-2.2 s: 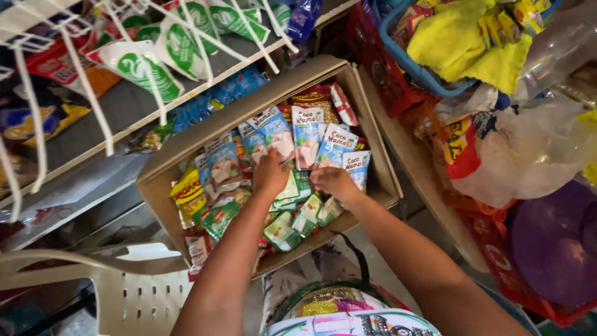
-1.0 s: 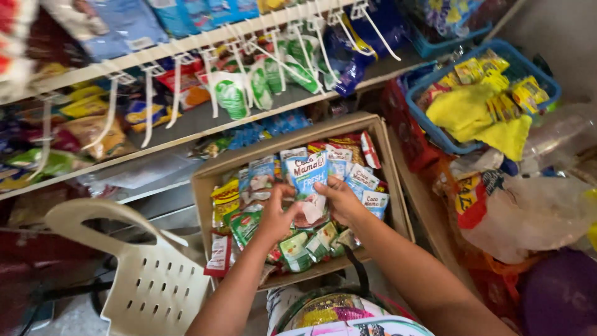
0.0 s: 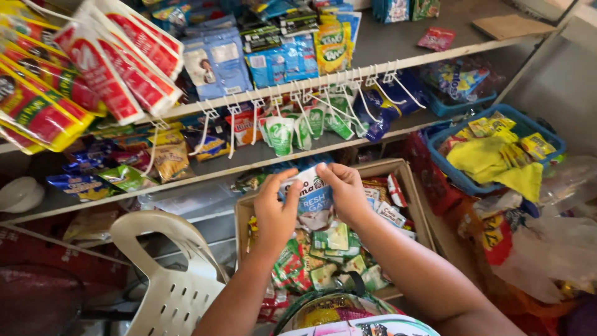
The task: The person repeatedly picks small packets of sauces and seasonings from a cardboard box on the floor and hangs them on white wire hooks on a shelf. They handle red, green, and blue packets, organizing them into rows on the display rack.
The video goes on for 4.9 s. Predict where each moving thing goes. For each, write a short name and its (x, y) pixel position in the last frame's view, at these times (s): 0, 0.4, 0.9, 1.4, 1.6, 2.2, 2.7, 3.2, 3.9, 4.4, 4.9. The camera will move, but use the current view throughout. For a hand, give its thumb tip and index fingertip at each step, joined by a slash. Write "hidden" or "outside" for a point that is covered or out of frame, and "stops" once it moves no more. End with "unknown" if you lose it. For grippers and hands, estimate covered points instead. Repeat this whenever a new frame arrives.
blue Coco Mama coconut milk pouch: (312, 199) (270, 169) (278, 38) (294, 3) (292, 3) (287, 25) (284, 22) (274, 7) hidden hidden hidden
blue Coco Mama coconut milk pouch: (359, 204) (359, 204) (359, 204) (359, 204) (359, 204) (359, 204) (359, 204) (359, 204) (359, 204) (359, 204) (334, 203)
left hand: (300, 182)/(294, 173) (252, 135)/(247, 132) outside outside outside outside outside outside (328, 134)/(321, 131) (340, 222)/(335, 212) (333, 225)/(324, 222)
right hand: (320, 168)/(317, 180) (294, 131)/(290, 130) outside outside outside outside outside outside (329, 133)/(323, 129) (345, 217)/(342, 211) (342, 235)/(344, 228)

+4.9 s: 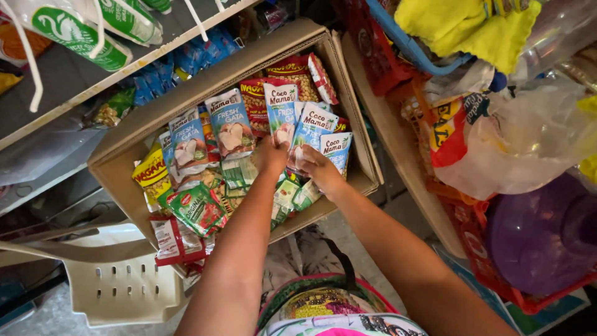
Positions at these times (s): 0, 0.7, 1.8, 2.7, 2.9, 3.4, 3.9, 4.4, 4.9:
blue Coco Mama coconut milk pouch: (282, 114) (270, 161) hidden hidden hidden hidden hidden hidden hidden
left hand: (288, 143)/(276, 141) (270, 180)/(267, 173) (152, 258)/(108, 219) unknown
right hand: (302, 164)/(303, 148) (289, 148)/(279, 150) (190, 188)/(181, 170) unknown

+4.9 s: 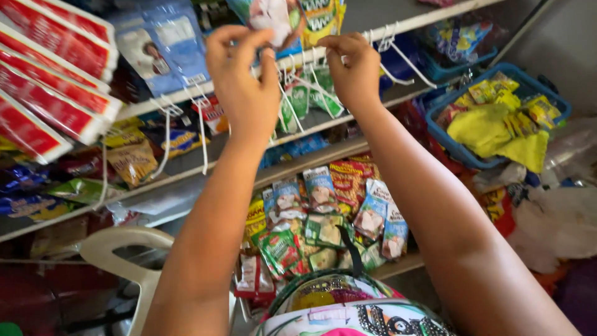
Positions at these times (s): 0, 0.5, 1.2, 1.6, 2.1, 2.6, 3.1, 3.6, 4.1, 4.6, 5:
blue Coco Mama coconut milk pouch: (372, 209) (372, 209) (355, 200) (351, 214) (348, 210) (326, 194) (304, 141) (261, 2) outside outside outside
left hand: (269, 52)/(266, 36) (352, 163)/(355, 157) (349, 220)/(332, 196) (349, 226)/(341, 224) (342, 224)/(339, 221) (308, 183)/(306, 176) (284, 87)/(272, 76) outside outside outside outside
right hand: (330, 50)/(322, 38) (360, 157)/(353, 150) (359, 227)/(360, 218) (362, 224)/(359, 224) (364, 196)/(362, 198) (339, 175)/(339, 175) (310, 90)/(307, 95) outside outside outside outside

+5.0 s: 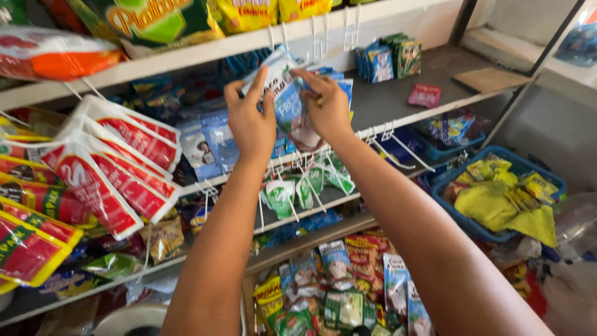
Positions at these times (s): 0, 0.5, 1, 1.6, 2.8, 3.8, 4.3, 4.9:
blue Coco Mama coconut milk pouch: (396, 283) (396, 283) (396, 283) (369, 263) (350, 251) (305, 129) (296, 99) (298, 106)
left hand: (271, 93)/(263, 67) (301, 147)/(296, 127) (373, 233)/(374, 226) (366, 279)/(355, 264) (342, 244)/(338, 241) (292, 87)/(279, 79) (272, 30)/(263, 35) (271, 38)/(266, 44)
right hand: (303, 95)/(296, 69) (336, 140)/(331, 130) (387, 226)/(384, 222) (380, 290)/(379, 280) (362, 240)/(357, 239) (307, 92)/(301, 86) (295, 35)/(294, 24) (292, 33)/(290, 40)

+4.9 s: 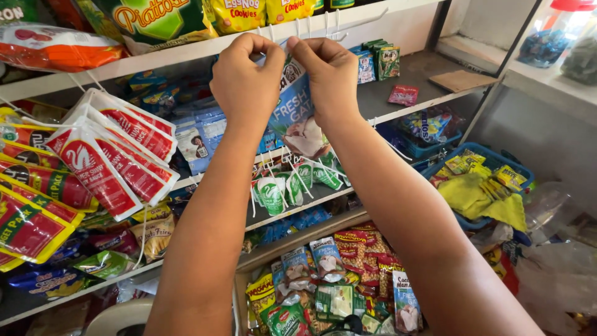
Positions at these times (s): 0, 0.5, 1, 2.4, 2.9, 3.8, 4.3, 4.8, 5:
blue Coco Mama coconut milk pouch: (297, 110) (289, 111) (285, 115) hidden hidden (242, 58) stops
blue Coco Mama coconut milk pouch: (406, 302) (406, 302) (406, 302) (406, 302) (372, 308) (352, 287) (328, 246) (300, 182) (288, 141)
left hand: (277, 47)/(272, 52) (271, 62)/(268, 65) (264, 68)/(254, 73) (364, 282)/(364, 275) (366, 314)/(355, 292) (344, 276)/(341, 279) (317, 240)/(320, 239) (284, 154)/(279, 142) (268, 99)/(264, 90)
right hand: (295, 43)/(293, 49) (290, 83)/(297, 68) (279, 88)/(281, 76) (386, 262)/(383, 263) (377, 311)/(380, 295) (371, 272)/(366, 276) (347, 227)/(340, 226) (308, 143)/(304, 144) (299, 91)/(292, 93)

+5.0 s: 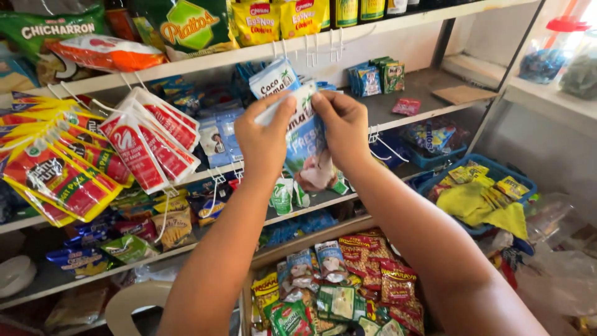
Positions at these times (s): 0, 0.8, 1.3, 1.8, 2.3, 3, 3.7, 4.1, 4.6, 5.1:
blue Coco Mama coconut milk pouch: (305, 140) (300, 112) (299, 120) (298, 123) (287, 120) hidden hidden hidden hidden (282, 148)
blue Coco Mama coconut milk pouch: (329, 261) (329, 261) (329, 261) (329, 261) (329, 261) (329, 261) (314, 258) (314, 268) (321, 298) (325, 269)
left hand: (291, 102)/(288, 96) (280, 64)/(280, 62) (282, 76)/(281, 75) (278, 83)/(269, 93) (276, 119)/(242, 102) (310, 211)/(309, 208) (322, 276)/(310, 263) (322, 284)/(311, 279) (324, 321)/(326, 314) (331, 291)/(323, 278)
right hand: (316, 98)/(310, 100) (305, 57)/(302, 57) (303, 70)/(300, 69) (298, 78)/(303, 84) (306, 109)/(311, 113) (321, 200)/(322, 200) (336, 287)/(335, 287) (340, 290)/(337, 290) (330, 293)/(331, 304) (332, 257)/(328, 258)

